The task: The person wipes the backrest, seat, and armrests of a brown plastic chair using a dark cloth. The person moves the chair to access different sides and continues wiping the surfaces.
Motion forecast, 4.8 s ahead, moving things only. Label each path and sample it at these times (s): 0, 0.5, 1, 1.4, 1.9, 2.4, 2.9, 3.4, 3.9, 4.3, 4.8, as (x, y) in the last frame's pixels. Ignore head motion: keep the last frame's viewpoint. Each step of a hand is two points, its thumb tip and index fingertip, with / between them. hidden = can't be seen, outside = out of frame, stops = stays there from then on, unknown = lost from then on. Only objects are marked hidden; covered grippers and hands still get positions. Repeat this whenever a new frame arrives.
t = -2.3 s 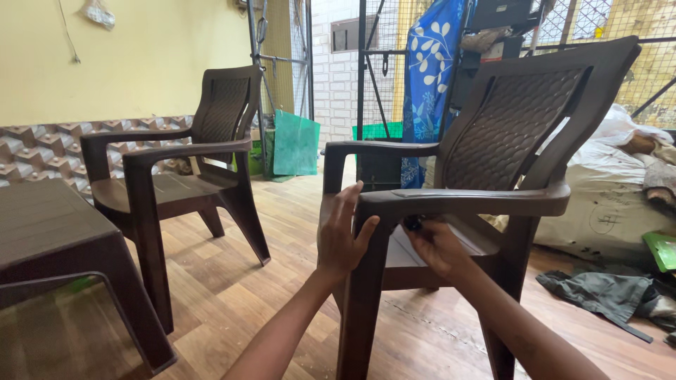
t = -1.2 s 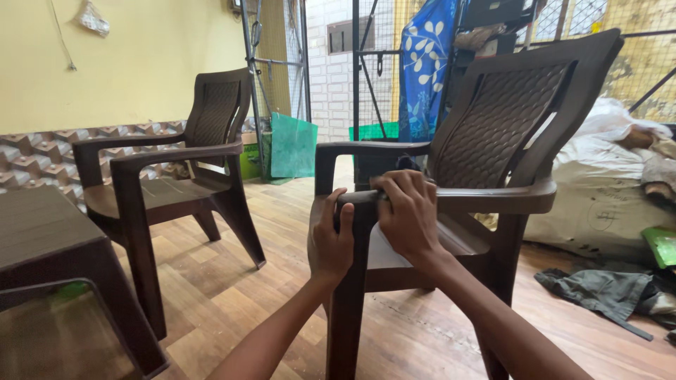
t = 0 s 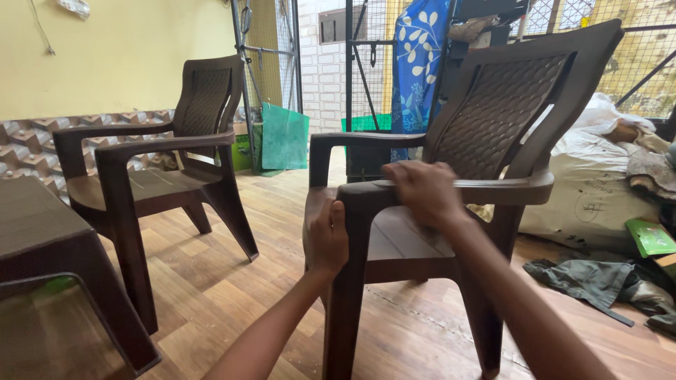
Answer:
dark cloth: (418, 182) (356, 193) (521, 168) (401, 191) (406, 228) (357, 196) (338, 197) (317, 225) (312, 272) (313, 263) (314, 266)
left hand: (337, 202)/(342, 209) (334, 203)/(341, 207) (338, 192)/(336, 186) (332, 198)/(334, 191) (309, 185)/(328, 186) (330, 199)/(339, 199) (322, 243)/(317, 245) (326, 253)/(323, 248) (323, 258)/(323, 253) stops
right hand: (393, 168)/(392, 173) (359, 200)/(356, 183) (522, 163)/(524, 169) (376, 186)/(380, 180) (391, 190)/(390, 186) (336, 226)/(335, 206) (341, 244)/(338, 232) (331, 262)/(330, 256) (330, 284)/(330, 279) (327, 285)/(321, 268) (322, 291)/(321, 266)

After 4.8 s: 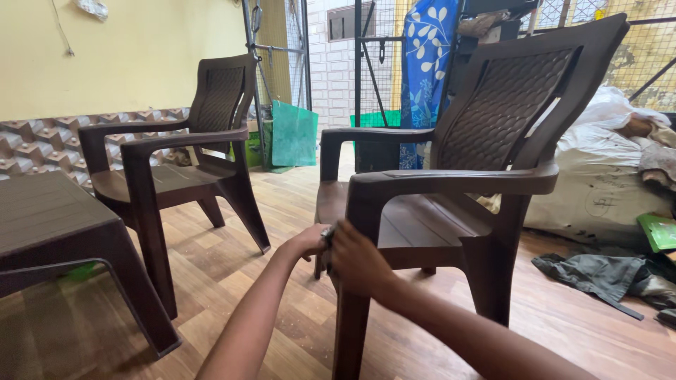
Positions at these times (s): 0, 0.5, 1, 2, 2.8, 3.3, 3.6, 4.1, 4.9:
dark cloth: (328, 245) (332, 273) (368, 182) (491, 159) (367, 172) (458, 156) (346, 160) (481, 157) (537, 155)
left hand: (333, 243)/(335, 238) (330, 251)/(332, 255) (359, 201)/(371, 190) (361, 169)/(361, 185) (345, 168)/(362, 188) (345, 169)/(350, 193) (334, 176)/(352, 179) (339, 170)/(364, 191) (339, 171)/(365, 188)
right hand: (336, 267)/(335, 245) (329, 267)/(323, 259) (351, 147)/(364, 136) (497, 160)/(491, 146) (367, 177)/(373, 158) (446, 161)/(453, 165) (339, 166)/(345, 161) (474, 159)/(477, 152) (534, 161)/(539, 154)

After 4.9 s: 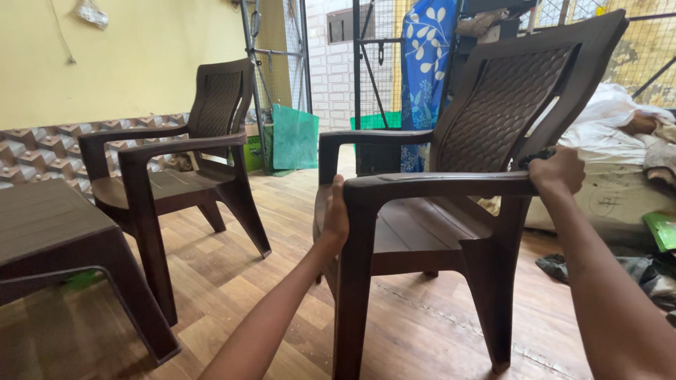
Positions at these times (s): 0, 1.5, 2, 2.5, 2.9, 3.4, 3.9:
dark cloth: (539, 158) (529, 168) (363, 189) (488, 185) (539, 166) (506, 167) (361, 181)
left hand: (335, 179)/(363, 194) (349, 170)/(374, 181) (340, 170)/(361, 179) (351, 165)/(366, 182) (352, 172)/(366, 179) (351, 173)/(364, 178) (342, 170)/(354, 187)
right hand: (535, 165)/(541, 157) (527, 163)/(532, 167) (366, 193)/(365, 174) (476, 177)/(484, 173) (531, 163)/(537, 165) (496, 170)/(506, 171) (364, 184)/(367, 180)

